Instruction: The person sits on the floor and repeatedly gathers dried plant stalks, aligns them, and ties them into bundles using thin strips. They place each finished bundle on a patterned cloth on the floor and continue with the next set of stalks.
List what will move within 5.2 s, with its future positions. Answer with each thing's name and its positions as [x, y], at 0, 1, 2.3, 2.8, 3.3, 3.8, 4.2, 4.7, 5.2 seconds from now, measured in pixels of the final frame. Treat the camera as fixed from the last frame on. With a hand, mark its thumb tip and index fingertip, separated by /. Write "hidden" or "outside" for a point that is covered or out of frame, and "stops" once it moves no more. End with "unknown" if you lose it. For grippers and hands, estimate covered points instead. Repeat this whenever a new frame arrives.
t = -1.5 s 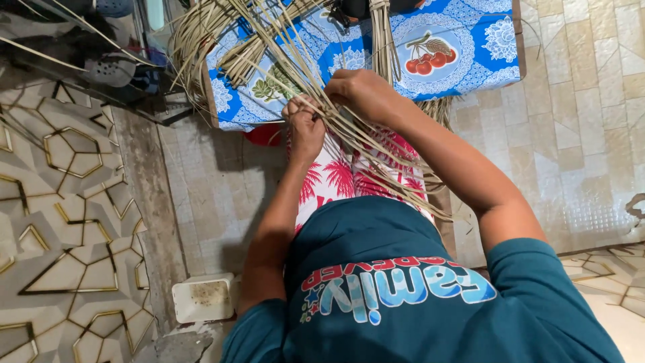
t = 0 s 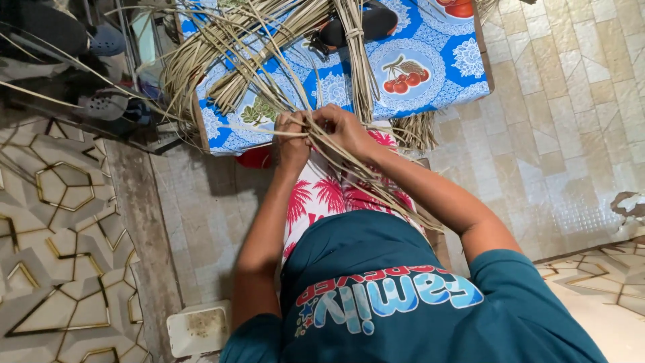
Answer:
bunch of dried strips being woven: [314, 131] [304, 121] [303, 119] [307, 115] [302, 120] [298, 118] [298, 119] [287, 118] [287, 118]
left hand: [315, 129]/[308, 122] [302, 110]/[307, 110] [300, 117]/[305, 110] [298, 100]/[300, 100] [184, 43]/[188, 50] [281, 123]/[281, 119] [293, 116]/[292, 120] [286, 120]/[287, 124] [291, 125]/[291, 127]
right hand: [308, 140]/[310, 123] [504, 206]/[500, 210] [307, 147]/[316, 107] [313, 137]/[306, 125] [314, 135]/[309, 119] [316, 132]/[310, 116] [306, 138]/[310, 118] [289, 131]/[290, 133] [295, 118]/[295, 115]

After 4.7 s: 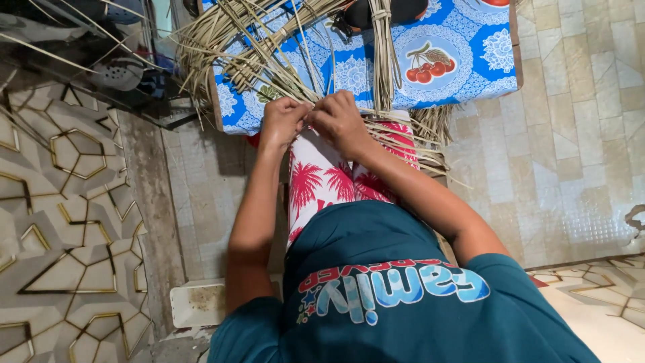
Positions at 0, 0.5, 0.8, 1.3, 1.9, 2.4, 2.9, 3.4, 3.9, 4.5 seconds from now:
bunch of dried strips being woven: [312, 104] [312, 104] [313, 103] [317, 111] [341, 117] [341, 117] [341, 117] [341, 117] [341, 117] [324, 121]
narrow tied bundle of stalks: [383, 46] [383, 46] [383, 46] [383, 46] [383, 46] [383, 46] [382, 46] [373, 37] [360, 30] [348, 46]
single thin dried strip: hidden hidden hidden hidden hidden hidden hidden [411, 106] [394, 122] [376, 140]
left hand: [307, 106]/[307, 110] [311, 112]/[311, 113] [314, 112]/[312, 109] [310, 112]/[310, 116] [302, 112]/[304, 108] [374, 54]/[365, 47] [386, 49]/[379, 51] [378, 36]/[382, 38] [361, 18]/[347, 6] [334, 162]/[338, 137]
right hand: [310, 118]/[310, 119] [317, 104]/[317, 101] [320, 106]/[319, 102] [578, 130]/[579, 132] [446, 99]/[446, 89] [389, 95]/[393, 81] [392, 93]/[392, 90] [425, 142]/[419, 132] outside [413, 157]/[410, 158]

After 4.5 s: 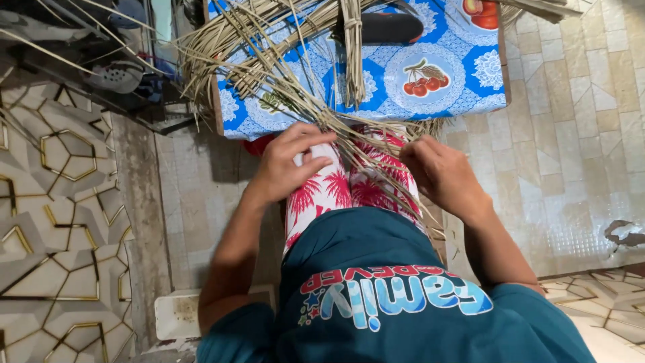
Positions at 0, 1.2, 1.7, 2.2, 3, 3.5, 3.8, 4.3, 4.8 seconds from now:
single thin dried strip: [371, 141] [313, 112] [325, 108] [364, 78] [364, 78] [371, 73] [376, 67] hidden hidden
left hand: [330, 160]/[334, 135] [308, 125]/[307, 117] [308, 122]/[307, 125] [312, 121]/[310, 124] [311, 118]/[311, 118] [314, 118]/[314, 119] [313, 116]/[314, 118] stops
right hand: [406, 158]/[403, 159] [323, 112]/[323, 111] [350, 95]/[346, 95] unknown

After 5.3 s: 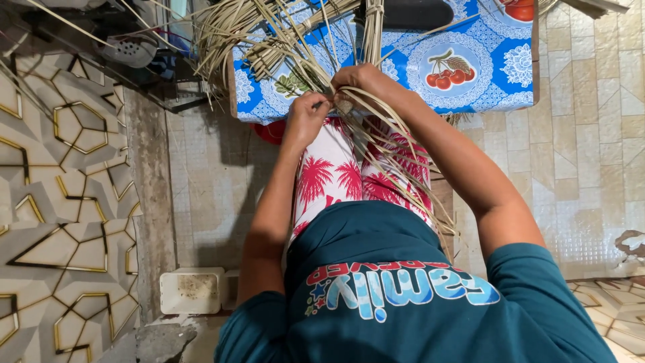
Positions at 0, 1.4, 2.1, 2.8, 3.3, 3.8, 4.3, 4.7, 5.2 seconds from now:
bunch of dried strips being woven: [339, 102] [337, 111] [338, 110] [339, 112] [340, 116] [339, 116] [337, 115] [334, 116] [332, 116]
left hand: [328, 103]/[333, 108] [336, 107]/[339, 105] [330, 113]/[327, 109] [328, 115]/[329, 112] [331, 111]/[336, 111] [330, 109]/[331, 110] [329, 112]/[329, 111] [330, 118]/[325, 116] [324, 120]/[325, 111]
right hand: [333, 100]/[332, 98] [339, 115]/[337, 112] [328, 98]/[329, 100] [338, 95]/[328, 93] [342, 121]/[340, 116] [344, 109]/[339, 104] [330, 108]/[330, 103] [343, 112]/[337, 107] [338, 113]/[336, 108]

